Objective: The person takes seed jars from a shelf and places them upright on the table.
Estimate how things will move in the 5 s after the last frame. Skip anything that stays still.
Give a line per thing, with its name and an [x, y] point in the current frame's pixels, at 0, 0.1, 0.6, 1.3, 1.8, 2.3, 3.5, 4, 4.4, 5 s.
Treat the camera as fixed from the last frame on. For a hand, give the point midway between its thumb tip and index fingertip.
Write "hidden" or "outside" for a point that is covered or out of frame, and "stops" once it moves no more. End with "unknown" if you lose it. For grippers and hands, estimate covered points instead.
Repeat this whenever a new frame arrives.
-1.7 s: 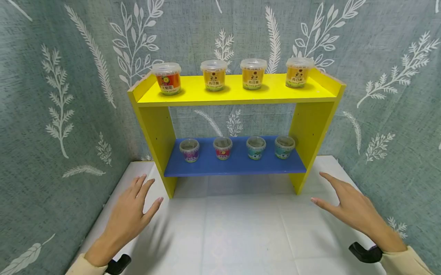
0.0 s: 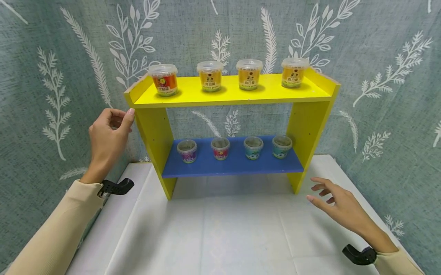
left hand: [126, 115] [126, 111] [128, 101] [130, 100] stops
right hand: [302, 187] [302, 186] [301, 184] [302, 168] [304, 144] [305, 115] [295, 75] [294, 66] [291, 61] [289, 60]

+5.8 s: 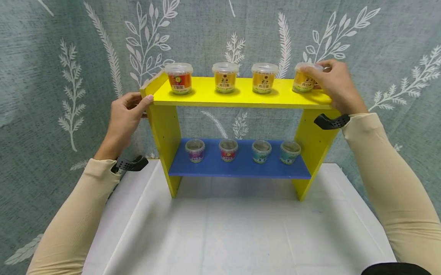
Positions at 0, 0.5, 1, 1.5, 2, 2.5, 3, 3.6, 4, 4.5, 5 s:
seed jar with yellow label: [305, 77] [308, 78] [312, 79] [319, 82] [329, 93] [337, 107] [327, 128] [315, 149] [311, 159] [305, 172] [301, 186]
right hand: [304, 66] [306, 67] [310, 69] [316, 72] [327, 83] [334, 99] [324, 120] [311, 142] [307, 154] [299, 167] [296, 179]

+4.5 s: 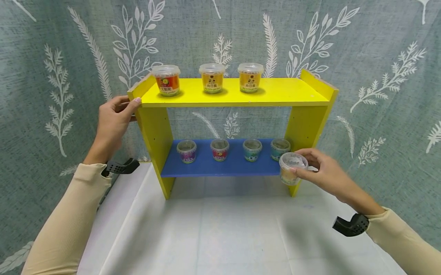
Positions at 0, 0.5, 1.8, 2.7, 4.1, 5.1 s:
seed jar with yellow label: [292, 168] [290, 182] [292, 201] [289, 209] [287, 212] [287, 212]
right hand: [287, 163] [284, 175] [286, 195] [284, 202] [286, 202] [289, 182]

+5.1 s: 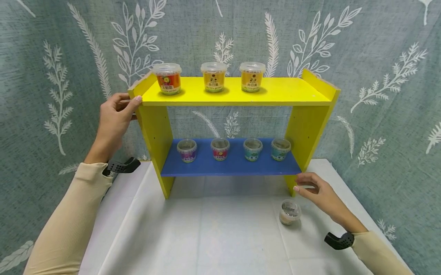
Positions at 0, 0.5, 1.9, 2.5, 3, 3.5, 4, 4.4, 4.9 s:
right hand: [290, 182] [289, 169] [285, 132] [276, 113] [269, 97] [261, 83] [257, 71] [255, 65] [249, 63]

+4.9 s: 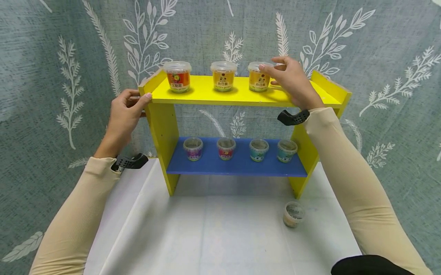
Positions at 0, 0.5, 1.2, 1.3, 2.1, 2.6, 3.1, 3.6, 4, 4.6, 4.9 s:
seed jar with yellow label: [260, 76] [260, 76] [260, 77] [260, 76] [267, 78] [274, 80] [279, 83] [281, 90] [287, 95] [288, 115] [288, 126]
right hand: [259, 63] [254, 65] [254, 66] [255, 66] [264, 67] [270, 71] [275, 74] [275, 81] [282, 87] [284, 106] [285, 116]

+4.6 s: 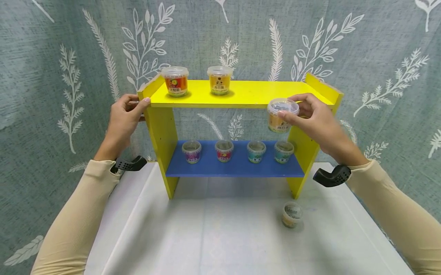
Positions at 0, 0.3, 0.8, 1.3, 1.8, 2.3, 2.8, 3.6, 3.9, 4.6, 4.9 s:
seed jar with yellow label: [281, 115] [281, 126] [281, 141] [279, 151] [277, 162] [272, 175] [270, 181] [268, 192] [267, 198] [267, 205] [265, 207]
right hand: [279, 107] [279, 117] [278, 132] [275, 144] [272, 155] [268, 168] [266, 176] [261, 187] [261, 193] [260, 200] [259, 203]

